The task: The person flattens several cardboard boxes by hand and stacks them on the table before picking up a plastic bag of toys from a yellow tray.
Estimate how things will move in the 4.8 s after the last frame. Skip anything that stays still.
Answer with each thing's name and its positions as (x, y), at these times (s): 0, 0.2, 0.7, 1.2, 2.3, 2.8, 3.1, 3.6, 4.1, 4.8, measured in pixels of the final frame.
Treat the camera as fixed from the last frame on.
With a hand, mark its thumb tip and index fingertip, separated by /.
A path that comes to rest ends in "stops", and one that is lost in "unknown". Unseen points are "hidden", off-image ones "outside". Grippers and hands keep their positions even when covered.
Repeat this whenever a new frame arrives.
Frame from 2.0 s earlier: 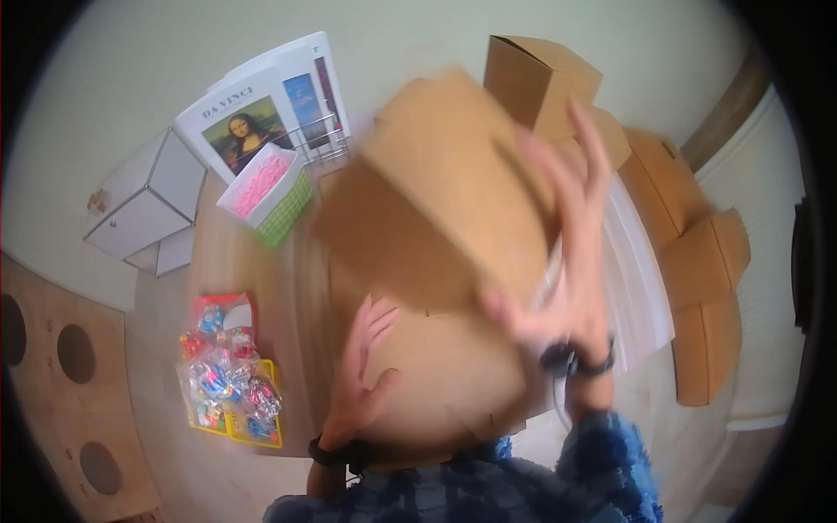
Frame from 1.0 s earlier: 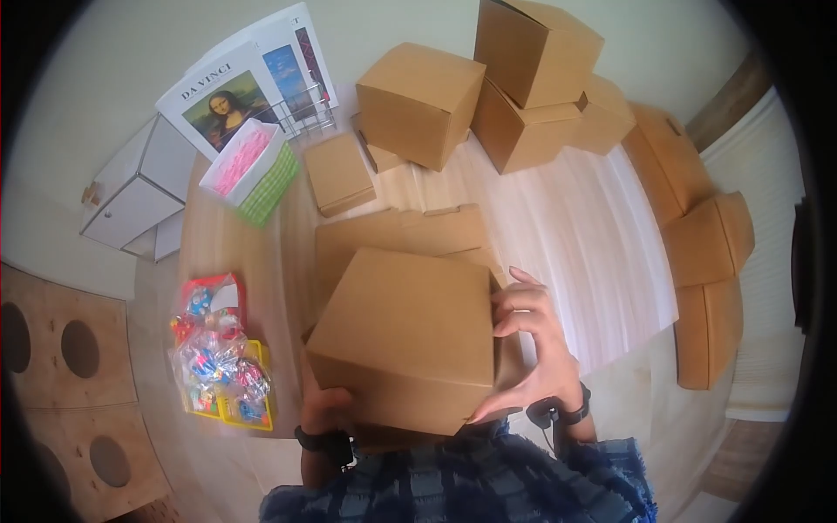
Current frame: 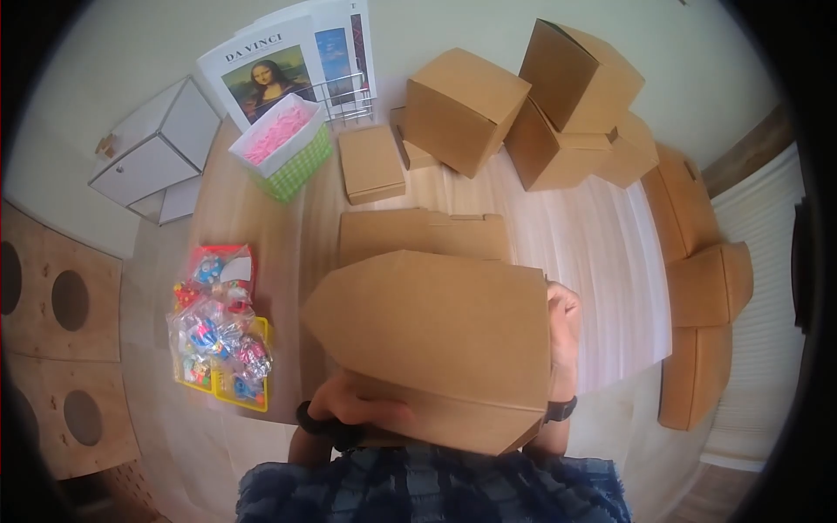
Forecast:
large brown cardboard box: (432, 346) (420, 334) (433, 292) (416, 299) (450, 338) (471, 264) (458, 285) (419, 315) (511, 256) (426, 329)
left hand: (399, 424)/(406, 354) (374, 386)/(355, 315) (324, 305)/(298, 266) (262, 325)/(245, 285) (354, 402)/(375, 318) (333, 250)/(286, 259) (373, 285)/(320, 245) (318, 324)/(286, 269) (408, 269)/(372, 193) (366, 308)/(348, 280)
right hand: (546, 296)/(538, 311) (535, 348)/(531, 299) (604, 278)/(585, 295) (623, 288)/(594, 333) (535, 396)/(495, 364) (524, 409)/(464, 385) (526, 408)/(457, 385) (548, 371)/(485, 318) (541, 337)/(554, 304) (451, 375)/(477, 320)

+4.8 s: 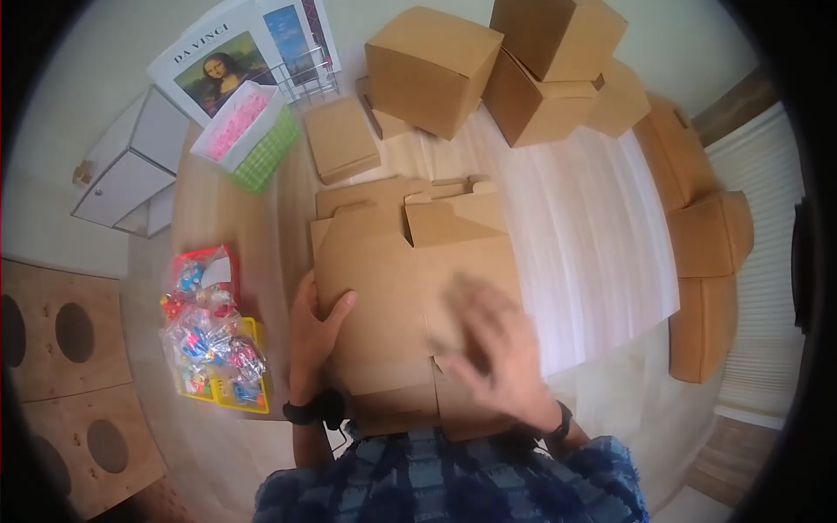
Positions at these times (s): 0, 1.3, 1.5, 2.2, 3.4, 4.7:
large brown cardboard box: (418, 307) (426, 299) (438, 269) (387, 185) (466, 310) (429, 302)
left hand: (351, 294)/(330, 266) (361, 287)/(340, 264) (345, 292)/(322, 256) (299, 257)/(247, 233) (346, 343)/(325, 298) (371, 339)/(325, 312)
right hand: (448, 357)/(470, 295) (500, 292)/(522, 271) (537, 295)/(557, 252) (594, 243)/(576, 207) (561, 299)/(552, 280) (485, 316)/(502, 285)

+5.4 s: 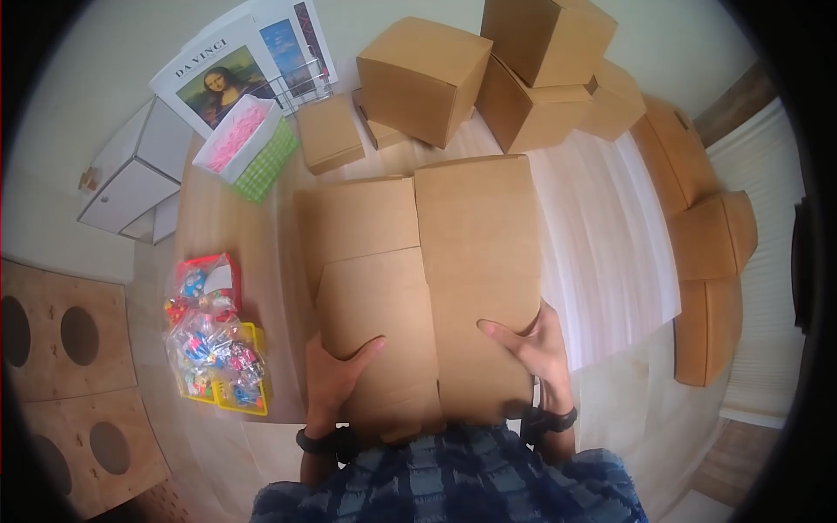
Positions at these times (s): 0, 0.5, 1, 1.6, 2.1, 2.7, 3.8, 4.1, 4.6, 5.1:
large brown cardboard box: (429, 294) (418, 294) (426, 167) (419, 248) (416, 290) (456, 377) stops
large brown cardboard box: (422, 81) (422, 81) (422, 81) (422, 81) (422, 81) (422, 81) (416, 53) (416, 211) (397, 304) (400, 334)
stack of flattened cardboard boxes: (364, 220) (359, 215) (263, 135) (330, 137) (358, 211) (355, 205) stops
left hand: (382, 342)/(367, 327) (370, 334)/(358, 320) (352, 318)/(296, 279) (365, 320)/(317, 268) (369, 324)/(323, 273) (412, 322)/(409, 275) (400, 327)/(402, 278) (369, 350)/(345, 296) (332, 376)/(355, 335) (370, 431)/(374, 410)
right hand: (486, 324)/(497, 292) (481, 316)/(488, 280) (514, 296)/(529, 263) (502, 295)/(512, 253) (481, 312)/(519, 259) (444, 321)/(447, 269) (439, 92)/outside (489, 339)/(537, 150) (457, 402)/(495, 246) (528, 385)/(493, 210)

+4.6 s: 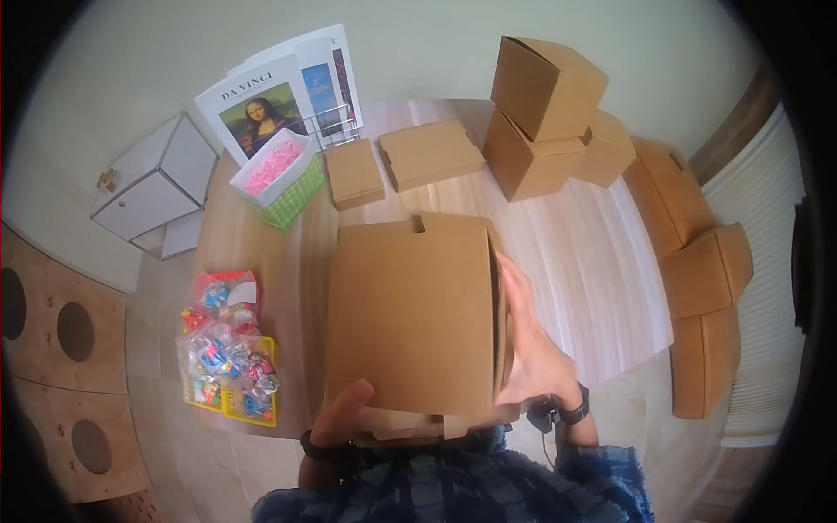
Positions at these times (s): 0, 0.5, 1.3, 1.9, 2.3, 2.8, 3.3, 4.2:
large brown cardboard box: (416, 320) (421, 342) (389, 315) (360, 312) (393, 322) (401, 256) (512, 249) (439, 270)
left hand: (356, 379)/(376, 348) (387, 431)/(392, 412) (359, 424)/(346, 383) (356, 394)/(328, 358) (284, 348)/(263, 328) (415, 417)/(385, 384) (438, 395)/(419, 372) (388, 337)/(261, 234)
right hand: (466, 407)/(501, 266) (530, 360)/(499, 242) (486, 417)/(505, 251) (460, 418)/(454, 265) (520, 368)/(500, 248) (501, 321)/(504, 284) (554, 318)/(566, 285) (540, 277)/(559, 238)

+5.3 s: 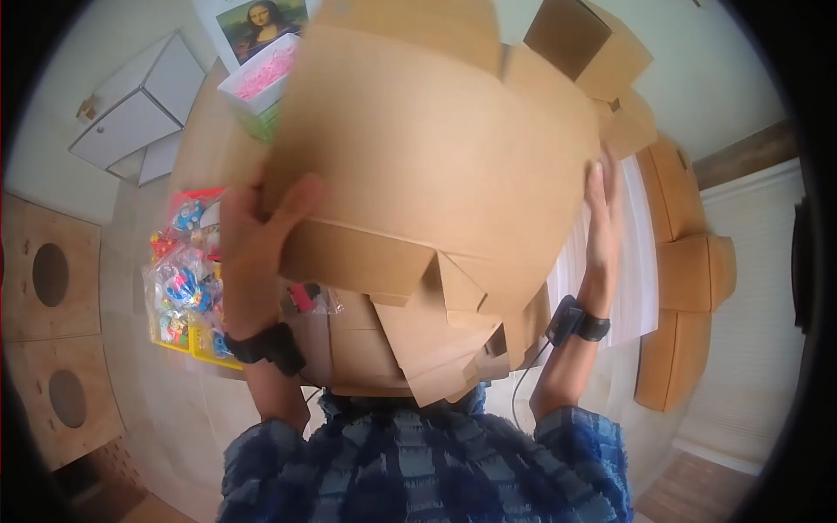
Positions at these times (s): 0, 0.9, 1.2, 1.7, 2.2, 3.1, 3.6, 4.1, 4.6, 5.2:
large brown cardboard box: (432, 170) (421, 259) (440, 272) (444, 265) (430, 258) (423, 263) (459, 177) (494, 174) (596, 263) (621, 276)
clear plastic bag with pink toy: (309, 298) (309, 298) (309, 298) (309, 298) (294, 289) (222, 310) stops
left hand: (312, 176)/(302, 154) (303, 284)/(286, 241) (359, 292)/(329, 250) (355, 316)/(324, 259) (292, 307)/(272, 270) (358, 281)/(330, 260) (360, 279)/(294, 221) (402, 257)/(351, 202) (545, 305)/(535, 287) (588, 296)/(594, 264)
right hand: (586, 169)/(607, 140) (525, 278)/(525, 251) (530, 276)/(517, 262) (503, 289)/(508, 266) (499, 289)/(508, 268) (485, 283)/(527, 257) (536, 285)/(569, 235) (544, 278)/(563, 230) (644, 294)/(648, 268) (640, 282)/(652, 270)

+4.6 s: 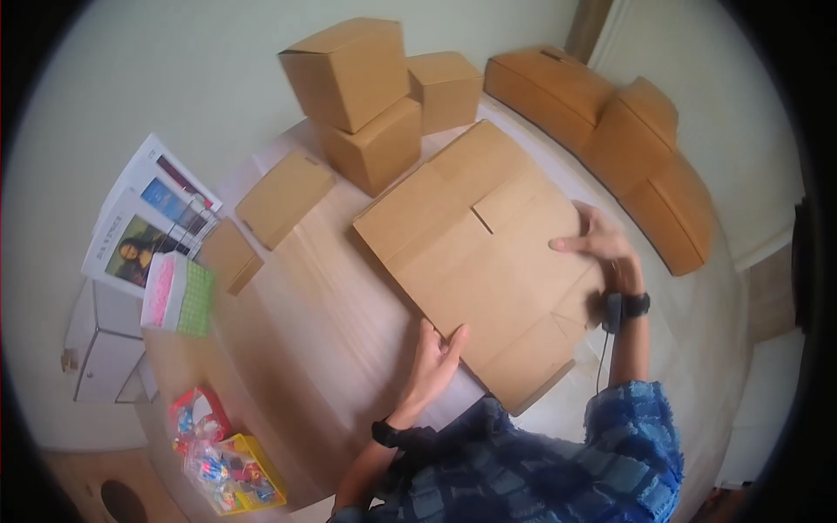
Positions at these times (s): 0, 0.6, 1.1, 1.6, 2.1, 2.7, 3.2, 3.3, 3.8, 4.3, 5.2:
large brown cardboard box: (484, 261) (533, 238) stops
brown cardboard cube box: (347, 72) (347, 72) (347, 72) (347, 72) (347, 72) (342, 84) (338, 336) (330, 346) (322, 377) (309, 372) (337, 381)
left hand: (462, 331)/(448, 319) (502, 290)/(486, 260) (504, 285)/(496, 249) (351, 295)/(353, 296) (347, 293)/(346, 293) (315, 310)/(314, 300) (313, 395)/(283, 356) (305, 400)/(273, 364) (215, 405)/(214, 380) (347, 422)/(329, 390) (195, 416)/(199, 390)
right hand: (554, 248)/(549, 212) (567, 217)/(573, 195) (553, 230)/(557, 207) (368, 274)/(364, 255) (314, 161)/(373, 63) (344, 104)/(368, 27) (396, 398)/(365, 320) (388, 411)/(349, 334) (384, 435)/(352, 365) (376, 429)/(381, 398) (373, 366)/(386, 344)

